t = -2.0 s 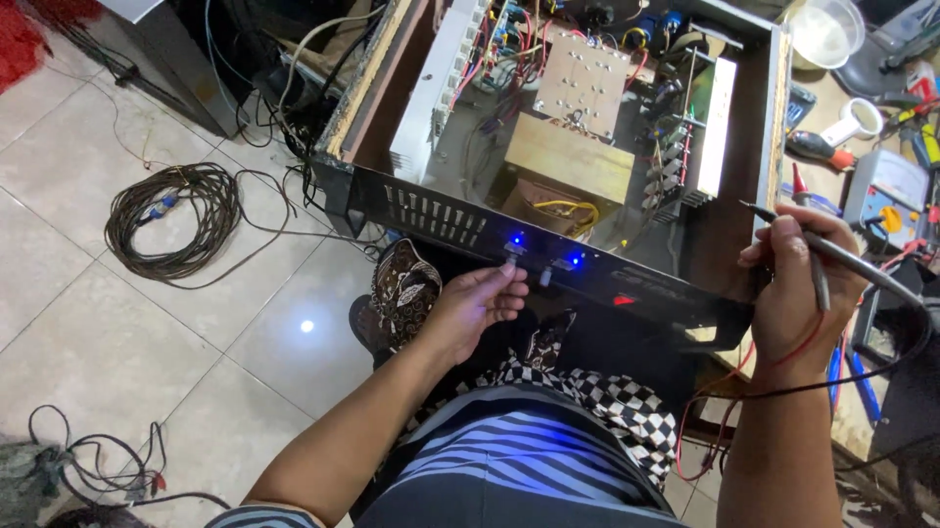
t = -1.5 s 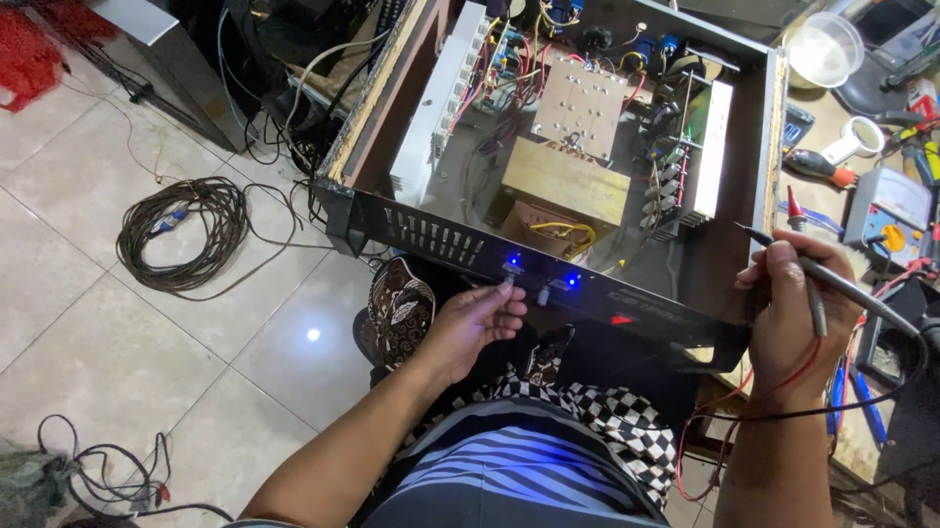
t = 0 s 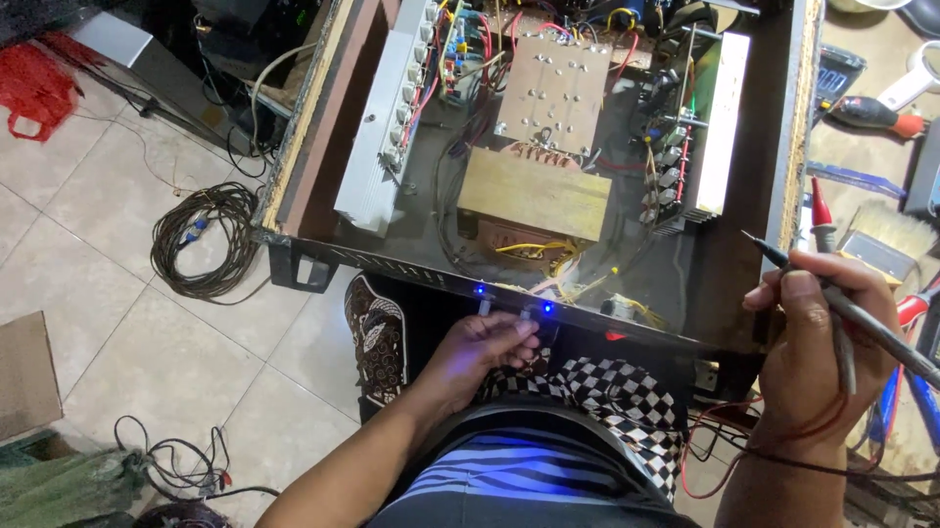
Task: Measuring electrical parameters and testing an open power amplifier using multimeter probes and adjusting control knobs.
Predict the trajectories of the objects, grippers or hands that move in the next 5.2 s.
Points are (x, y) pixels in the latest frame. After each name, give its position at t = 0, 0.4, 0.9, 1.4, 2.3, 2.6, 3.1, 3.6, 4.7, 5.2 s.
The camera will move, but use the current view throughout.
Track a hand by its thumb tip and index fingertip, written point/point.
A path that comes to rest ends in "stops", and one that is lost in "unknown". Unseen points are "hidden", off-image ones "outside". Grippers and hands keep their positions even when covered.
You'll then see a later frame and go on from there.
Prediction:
pair of red and black multimeter probes: (831, 296) (835, 296) (837, 301) (835, 305) (845, 308) (844, 311) (846, 309) (848, 310) (836, 319) (843, 323)
small grey amplifier control knob: (485, 307) (485, 307) (485, 307) (485, 307) (482, 316) (478, 318) (477, 316) (477, 316) (471, 320) (471, 322)
small grey amplifier control knob: (526, 314) (526, 317) (526, 320) (520, 321) (511, 328) (511, 328) (511, 326) (519, 326) (509, 333) (509, 333)
left hand: (527, 330)/(538, 328) (533, 333)/(531, 334) (520, 328)/(537, 335) (528, 332)/(526, 333) (486, 325)/(493, 324) (467, 325)/(472, 322) (508, 334)/(509, 330) (517, 330)/(531, 336) (473, 333)/(475, 329) (467, 327)/(477, 330)
right hand: (796, 275)/(796, 263) (798, 274)/(798, 263) (801, 281)/(798, 269) (796, 287)/(794, 271) (800, 292)/(795, 270) (802, 292)/(798, 271) (805, 288)/(800, 271) (808, 289)/(801, 271) (800, 307)/(794, 282) (804, 307)/(799, 284)

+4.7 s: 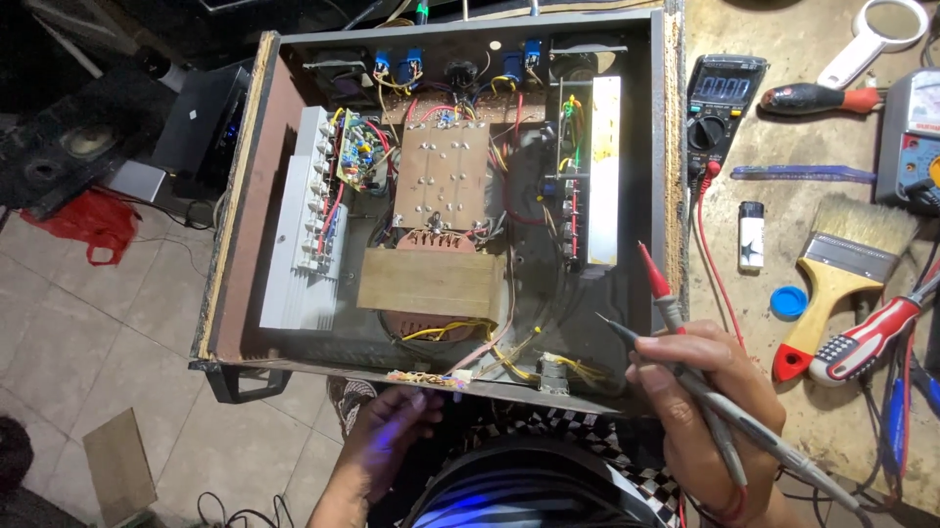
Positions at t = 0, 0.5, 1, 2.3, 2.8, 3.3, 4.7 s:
pair of red and black multimeter probes: (690, 381) (691, 388) (692, 387) hidden (814, 361) (898, 335) (718, 312)

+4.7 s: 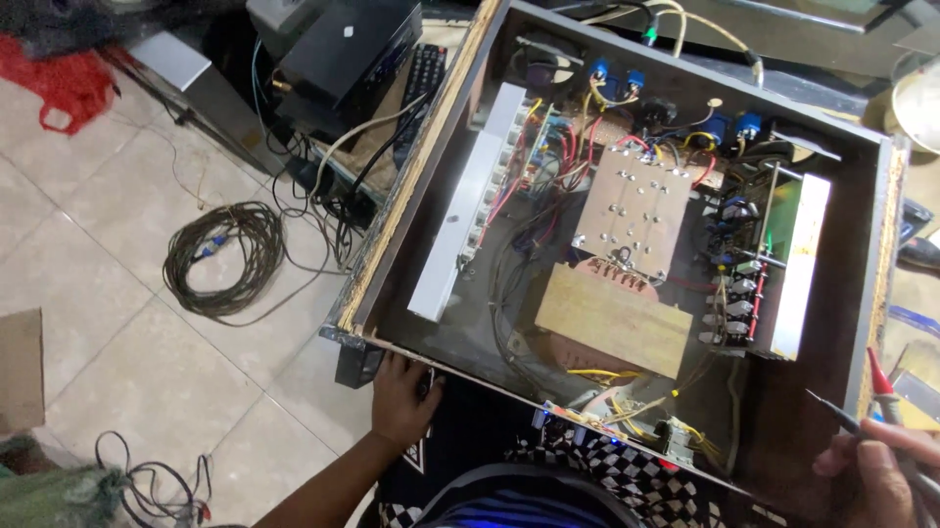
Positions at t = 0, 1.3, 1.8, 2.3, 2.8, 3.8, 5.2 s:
pair of red and black multimeter probes: (889, 437) (892, 452) (891, 453) (891, 450) (891, 441) (890, 435) (904, 480)
left hand: (443, 379)/(439, 356) (444, 381)/(440, 356) (446, 380)/(440, 361) (444, 382)/(439, 354) (436, 383)/(434, 355) (424, 391)/(421, 363) (428, 388)/(415, 383)
right hand: (872, 440)/(863, 420) (866, 441)/(863, 421) (866, 447)/(864, 426) (865, 444)/(862, 424) (862, 436)/(859, 422) (864, 430)/(866, 412) (868, 456)/(852, 438)

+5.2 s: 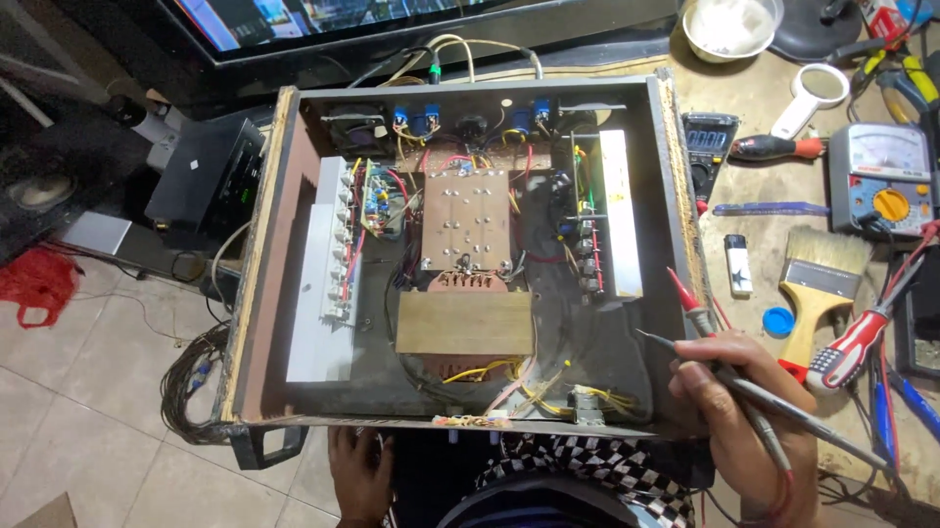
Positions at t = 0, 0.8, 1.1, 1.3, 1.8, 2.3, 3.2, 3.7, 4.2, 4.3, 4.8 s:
left hand: (390, 439)/(379, 439) (398, 424)/(377, 409) (391, 426)/(368, 403) (391, 424)/(376, 406) stops

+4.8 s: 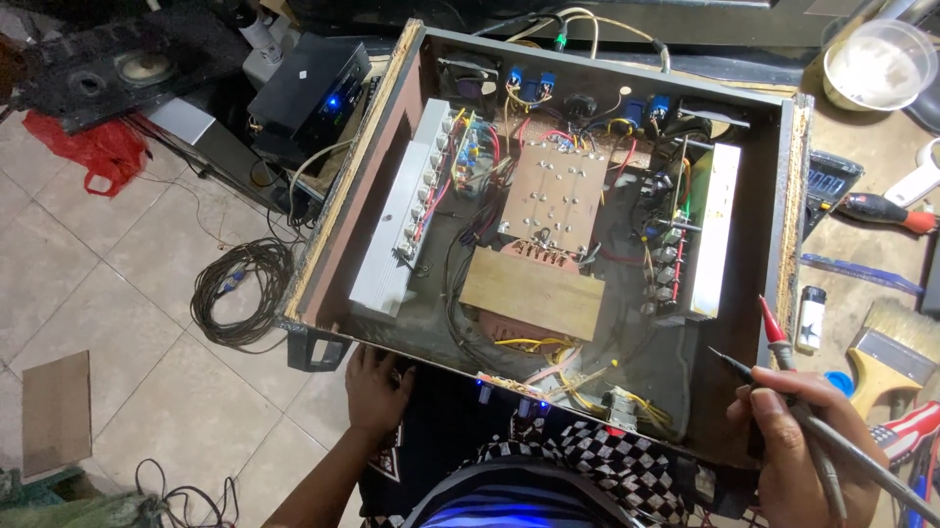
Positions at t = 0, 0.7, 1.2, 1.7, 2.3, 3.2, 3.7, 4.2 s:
pair of red and black multimeter probes: (795, 403) (794, 405) (806, 417) (888, 381) (842, 363) hidden hidden hidden
left hand: (414, 370)/(404, 351) (414, 370)/(404, 351) (419, 368)/(409, 355) (413, 366)/(411, 351) (279, 355)/(273, 351) (442, 96)/(448, 85) (460, 86)/(458, 89) (457, 80)/(456, 90)
right hand: (764, 389)/(757, 375) (760, 386)/(754, 373) (770, 396)/(761, 382) (900, 380)/(875, 327) (770, 138)/(755, 142) (699, 120)/(704, 137) (698, 122)/(701, 131) (704, 115)/(703, 127)

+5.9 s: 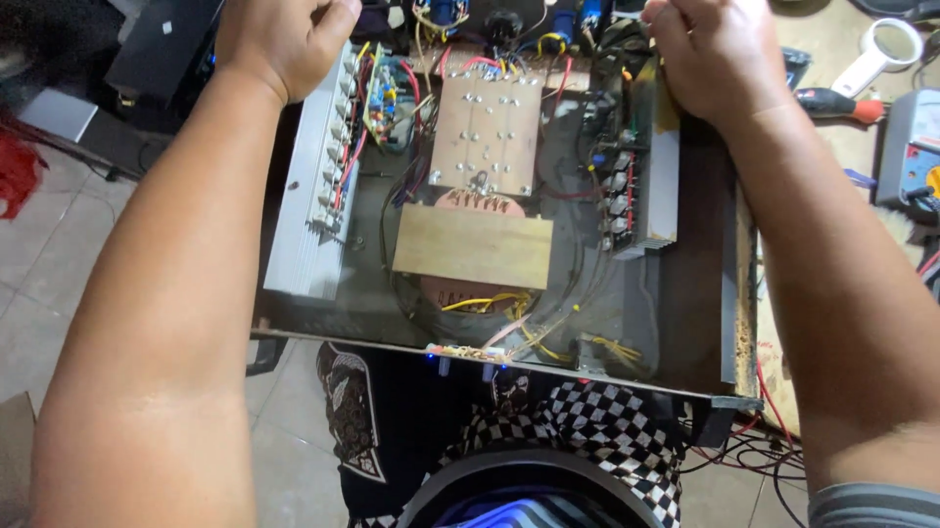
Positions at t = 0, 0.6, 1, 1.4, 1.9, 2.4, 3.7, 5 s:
right hand: (656, 5)/(673, 19) (656, 1)/(684, 42) (656, 1)/(682, 43) (655, 0)/(683, 45) (655, 1)/(684, 43) (656, 3)/(686, 43) (657, 1)/(684, 45) (598, 51)/outside

